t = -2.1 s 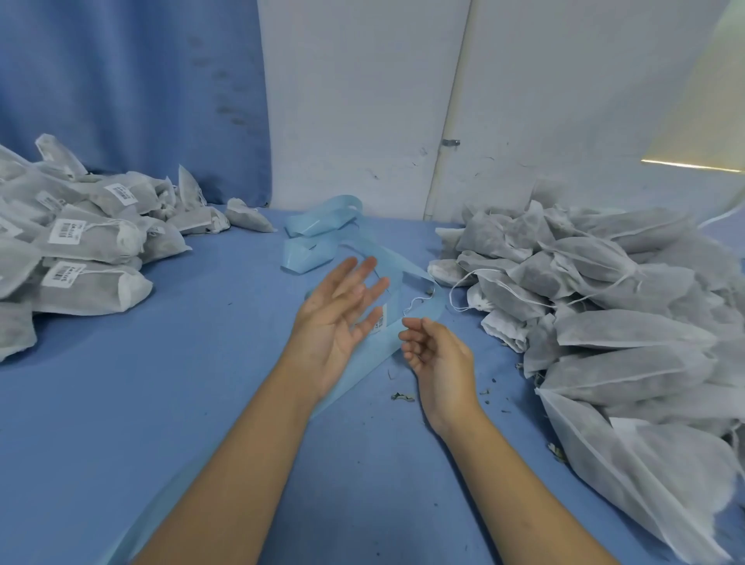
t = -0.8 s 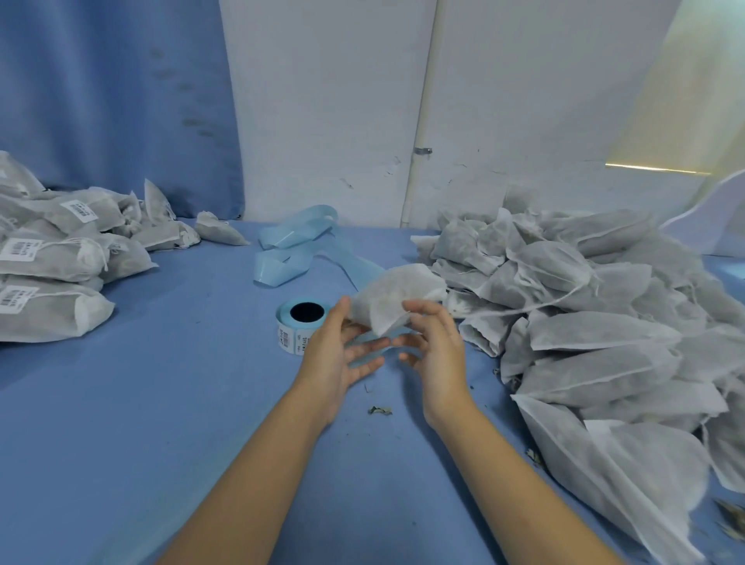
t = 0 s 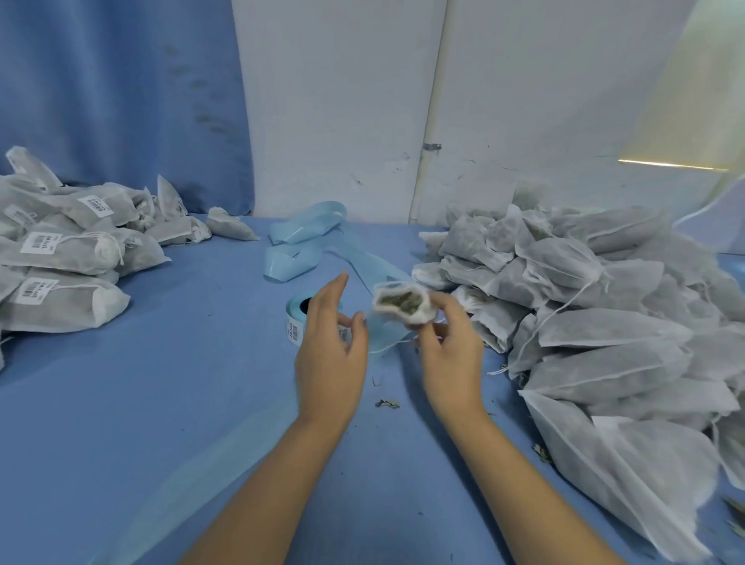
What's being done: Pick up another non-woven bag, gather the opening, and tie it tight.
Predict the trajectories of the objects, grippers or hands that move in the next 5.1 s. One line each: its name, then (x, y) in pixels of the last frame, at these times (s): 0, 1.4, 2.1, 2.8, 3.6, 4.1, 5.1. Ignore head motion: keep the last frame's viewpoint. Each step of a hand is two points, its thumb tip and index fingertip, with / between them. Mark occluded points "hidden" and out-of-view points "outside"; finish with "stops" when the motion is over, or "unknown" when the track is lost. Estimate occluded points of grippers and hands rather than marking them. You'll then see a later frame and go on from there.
white non-woven drawstring bag: (403, 303) (390, 316) (397, 316) (388, 316) (386, 311) (378, 300) (394, 298)
left hand: (356, 314)/(351, 272) (376, 335)/(380, 331) (382, 336)/(391, 335) (352, 312)/(358, 318) (379, 334)/(394, 348) (384, 339)/(396, 334) (390, 336)/(396, 337)
right hand: (421, 317)/(415, 298) (410, 339)/(414, 300) (431, 336)/(421, 298) (401, 332)/(401, 330) (401, 339)/(391, 333) (398, 329)/(392, 347) (413, 327)/(402, 326)

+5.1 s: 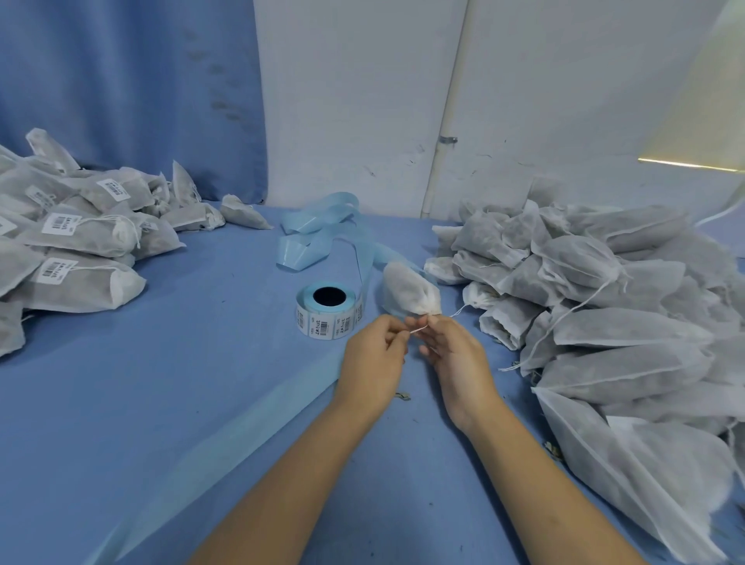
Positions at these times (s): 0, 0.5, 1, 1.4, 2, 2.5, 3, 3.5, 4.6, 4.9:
white non-woven drawstring bag: (410, 290) (396, 300) (396, 281) (421, 294) (428, 309) (419, 313) (420, 312) (430, 320) (432, 317) (414, 317)
left hand: (403, 328)/(409, 329) (389, 356)/(393, 352) (396, 307)/(407, 308) (404, 315)/(414, 319) (385, 308)/(391, 316) (395, 324)/(394, 329) (391, 316)/(395, 321) (356, 303)/(364, 299) (373, 309)/(381, 312) (370, 309)/(377, 314)
right hand: (426, 320)/(416, 319) (428, 326)/(426, 340) (419, 341)/(412, 292) (426, 324)/(419, 295) (405, 324)/(394, 318) (402, 329)/(395, 344) (382, 344)/(366, 340) (391, 333)/(375, 316) (402, 332)/(384, 309) (394, 333)/(377, 317)

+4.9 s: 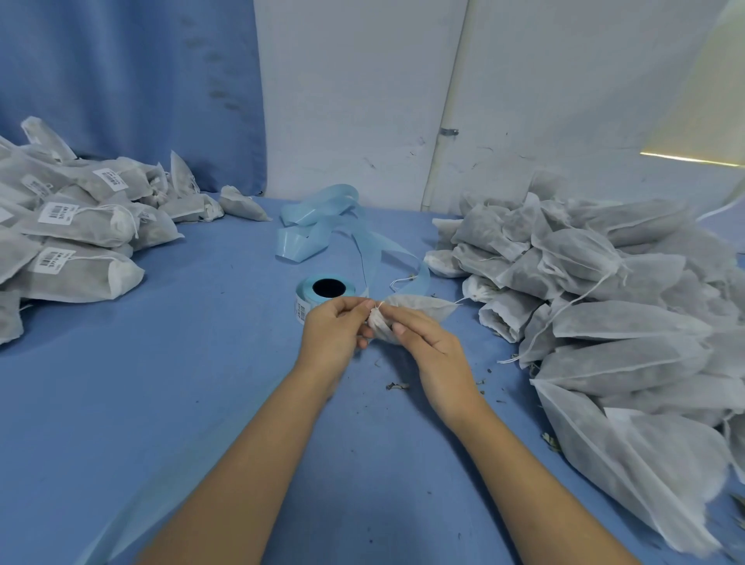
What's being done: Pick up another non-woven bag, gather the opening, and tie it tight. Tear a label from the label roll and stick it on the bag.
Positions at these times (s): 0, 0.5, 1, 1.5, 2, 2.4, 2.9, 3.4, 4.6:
white non-woven drawstring bag: (413, 309) (409, 313) (416, 308) (401, 318) (403, 320) (407, 310) (399, 303) (382, 294) (353, 301)
left hand: (369, 301)/(376, 305) (375, 314)/(382, 318) (372, 304)/(381, 310) (378, 307)/(388, 310) (382, 332)/(394, 317) (391, 320)/(394, 308) (358, 291)/(372, 272) (340, 277)/(349, 262) (347, 294)/(342, 283)
right hand: (394, 324)/(377, 308) (387, 338)/(367, 336) (397, 328)/(378, 313) (430, 308)/(407, 291) (423, 313)/(417, 303) (442, 304)/(445, 286) (426, 300)/(445, 279) (401, 317)/(396, 314) (400, 329)/(400, 319)

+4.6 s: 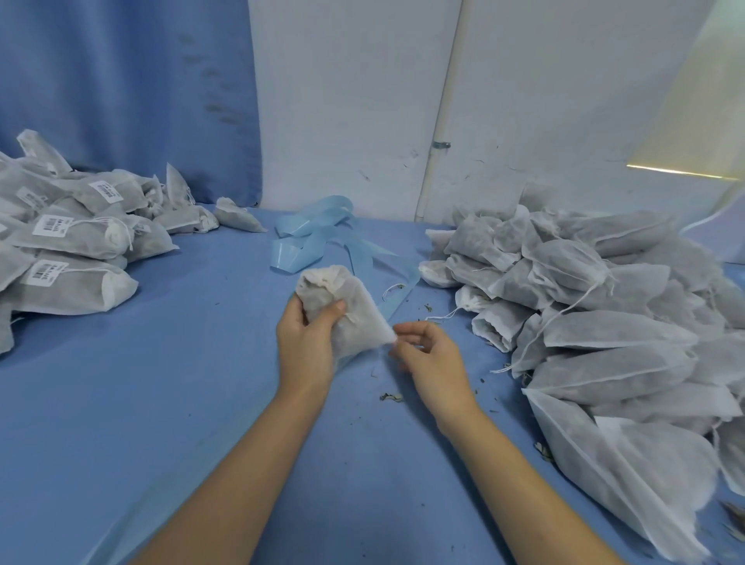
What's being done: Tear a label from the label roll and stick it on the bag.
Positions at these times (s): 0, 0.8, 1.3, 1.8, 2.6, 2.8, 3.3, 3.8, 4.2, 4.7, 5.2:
white non-woven drawstring bag: (347, 312) (344, 352) (350, 356) (352, 359) (360, 319) (362, 321) (357, 320) (360, 319) (378, 309) (379, 304) (375, 299)
white barcode label: hidden hidden (374, 311) (384, 312) (401, 312) (402, 324) (370, 345) (373, 348) (388, 332) (383, 320) (378, 314)
left hand: (340, 305)/(336, 295) (329, 330)/(346, 294) (347, 339)/(364, 323) (350, 349)/(373, 329) (358, 317)/(350, 276) (361, 320)/(358, 281) (363, 321)/(363, 291) (364, 305)/(365, 293) (370, 296)/(378, 297) (370, 313)/(381, 314) (367, 303)/(377, 314)
right hand: (393, 339)/(393, 329) (384, 303)/(377, 301) (380, 323)/(382, 301) (374, 319)/(372, 314) (419, 315)/(425, 285) (416, 318)/(429, 273) (384, 329)/(387, 273) (344, 342)/(402, 275) (364, 320)/(370, 318) (390, 301)/(376, 319) (393, 304)/(370, 309)

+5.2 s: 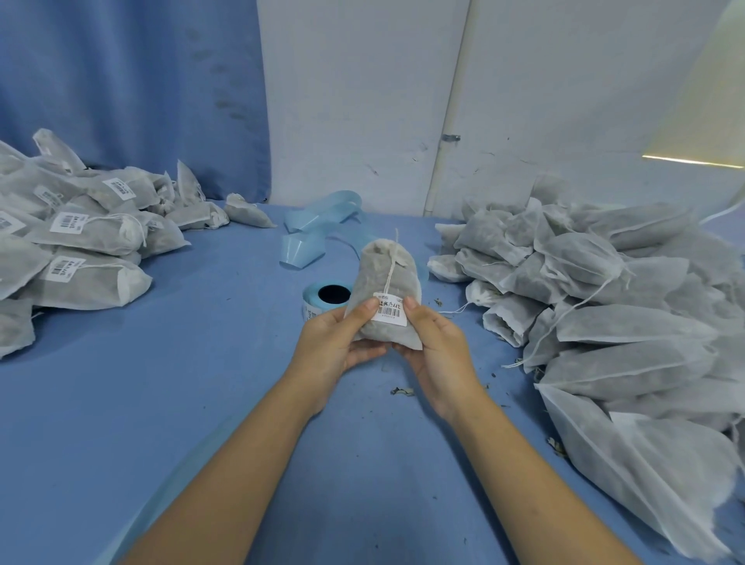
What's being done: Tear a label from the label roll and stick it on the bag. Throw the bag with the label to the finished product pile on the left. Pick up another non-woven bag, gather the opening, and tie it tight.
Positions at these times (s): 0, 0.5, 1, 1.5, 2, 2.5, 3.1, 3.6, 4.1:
white non-woven drawstring bag: (387, 294) (63, 253) stops
white non-woven drawstring bag: (483, 294) (483, 294) (483, 294) (478, 292) (412, 303) (414, 307) (415, 304) (428, 307) (433, 295)
white barcode label: (389, 309) (26, 236) stops
left hand: (378, 298)/(387, 308) (341, 275)/(315, 238) (399, 300)/(413, 283) (403, 314)/(420, 297) (388, 315)/(399, 310) (391, 327)/(402, 336) (384, 329)/(399, 323) (388, 350)/(412, 319) (390, 329)/(394, 338)
right hand: (404, 298)/(380, 304) (410, 320)/(396, 317) (446, 314)/(466, 292) (456, 311)/(471, 285) (398, 343)/(382, 302) (420, 327)/(420, 315) (398, 326)/(390, 348) (407, 328)/(402, 326) (429, 310)/(415, 310)

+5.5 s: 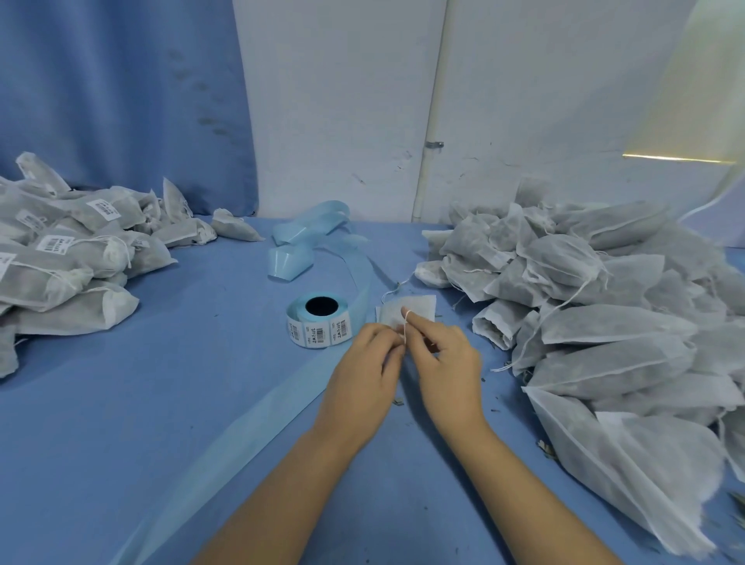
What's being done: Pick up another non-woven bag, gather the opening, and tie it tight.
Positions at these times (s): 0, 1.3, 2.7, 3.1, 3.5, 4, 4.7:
white non-woven drawstring bag: (407, 311) (400, 314) (397, 316) (397, 315) (399, 320) (377, 308) (378, 323)
left hand: (399, 344)/(406, 346) (379, 327)/(387, 330) (393, 337)/(398, 346) (398, 340)/(401, 348) (375, 369)/(400, 344) (353, 306)/(364, 303) (373, 303)/(334, 299)
right hand: (408, 329)/(396, 311) (386, 337)/(387, 341) (422, 323)/(421, 327) (423, 325)/(417, 325) (424, 319)/(433, 330) (413, 324)/(417, 325) (400, 329)/(402, 331)

